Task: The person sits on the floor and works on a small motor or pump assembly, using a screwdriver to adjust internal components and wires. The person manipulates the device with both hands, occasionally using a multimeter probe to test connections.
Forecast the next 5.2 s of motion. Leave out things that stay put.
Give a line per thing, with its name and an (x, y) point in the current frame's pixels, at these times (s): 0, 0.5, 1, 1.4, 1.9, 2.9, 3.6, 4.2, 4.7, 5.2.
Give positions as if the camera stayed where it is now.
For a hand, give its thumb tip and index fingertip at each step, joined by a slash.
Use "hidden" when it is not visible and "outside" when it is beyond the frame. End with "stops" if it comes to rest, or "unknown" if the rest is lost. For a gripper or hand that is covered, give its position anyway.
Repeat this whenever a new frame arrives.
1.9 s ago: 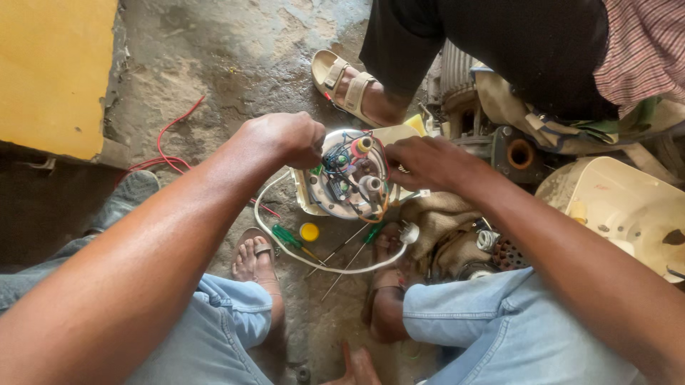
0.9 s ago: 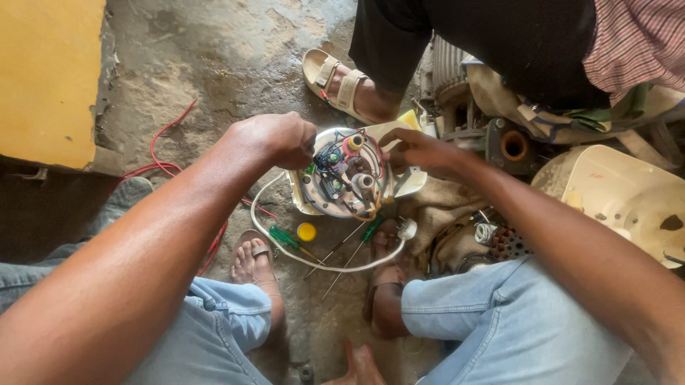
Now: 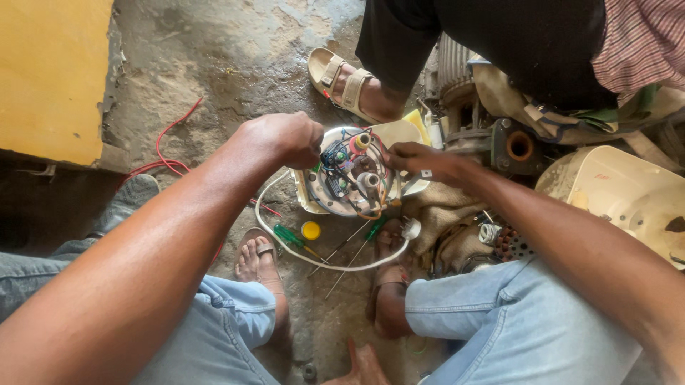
round metal motor assembly with wires and pipe fittings: (348, 172) (348, 173) (348, 173) (343, 171) (330, 169) (347, 170) (348, 166) (352, 163) (350, 165) (347, 167)
left hand: (307, 159)/(307, 157) (309, 159)/(309, 157) (310, 155)/(306, 155) (301, 153)/(294, 152) (291, 135)/(274, 136) (302, 146)/(305, 132) (308, 160)/(311, 137) (305, 157)/(312, 146) stops
right hand: (385, 158)/(388, 170) (392, 172)/(388, 159) (399, 180)/(375, 145) (397, 157)/(410, 156) (572, 215)/(572, 201) (438, 259)/(440, 244) (377, 209)/(387, 193) (368, 209)/(370, 202) (368, 211)/(370, 196) (361, 211)/(365, 201)

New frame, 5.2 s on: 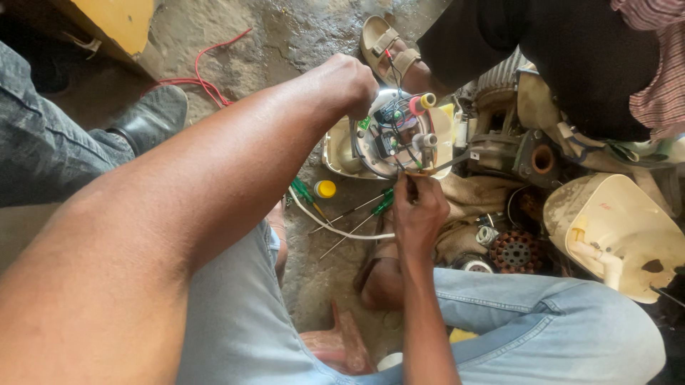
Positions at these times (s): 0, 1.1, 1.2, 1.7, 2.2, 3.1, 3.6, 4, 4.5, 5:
round metal motor assembly with wires and pipe fittings: (395, 134) (399, 129) (398, 130) (396, 135) (382, 137) (387, 134) (388, 134) (389, 134) (392, 135) (398, 133)
left hand: (353, 115)/(355, 105) (357, 111)/(359, 97) (357, 111)/(358, 97) (350, 121)/(341, 103) (377, 183)/(381, 174) (374, 170)/(387, 178) (374, 169)/(389, 177) (375, 171)/(389, 179) (377, 169)/(391, 173) (379, 169)/(393, 173)
right hand: (402, 177)/(408, 169) (401, 173)/(405, 175) (406, 178)/(409, 172) (400, 185)/(403, 169) (396, 188)/(396, 177) (388, 185)/(394, 174) (392, 179)/(396, 173) (395, 175)/(399, 173) (396, 176)/(405, 177) (399, 175)/(407, 176)

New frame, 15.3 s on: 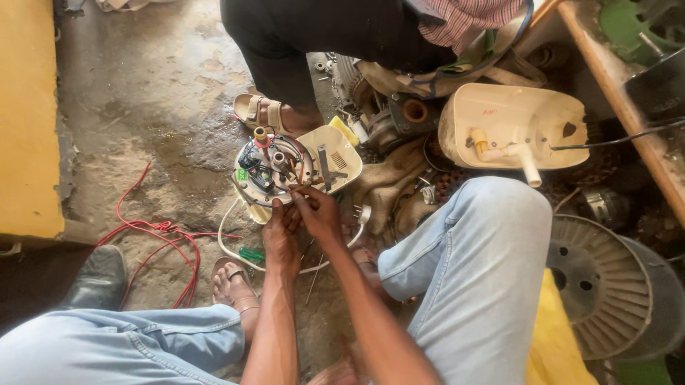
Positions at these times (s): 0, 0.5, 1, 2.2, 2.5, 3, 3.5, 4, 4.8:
left hand: (275, 202)/(295, 198) (271, 205)/(293, 199) (283, 201)/(285, 212) (227, 165)/(233, 160) (244, 149)/(249, 143) (257, 158)/(261, 154) (249, 162)/(257, 150) (255, 162)/(256, 155) (261, 139)/(259, 134)
right hand: (294, 198)/(291, 191) (292, 197)/(291, 192) (379, 178)/(376, 167) (501, 142)/(497, 135) (487, 125)/(485, 114) (255, 120)/(252, 115) (270, 132)/(259, 132) (268, 143)/(247, 142) (274, 131)/(267, 130)

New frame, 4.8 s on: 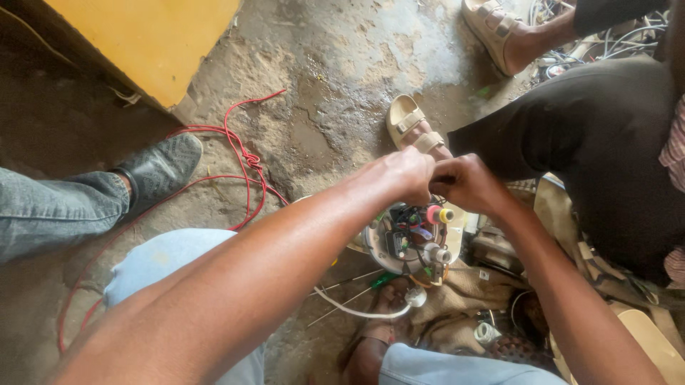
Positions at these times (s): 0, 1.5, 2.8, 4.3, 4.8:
round metal motor assembly with wires and pipe fittings: (408, 233) (408, 235) (406, 234) hidden (423, 193)
left hand: (422, 196)/(419, 183) (404, 188)/(409, 180) (401, 179)/(402, 180) unknown
right hand: (432, 191)/(427, 182) (428, 197)/(415, 186) (428, 195)/(415, 182) outside (454, 127)/(453, 117)

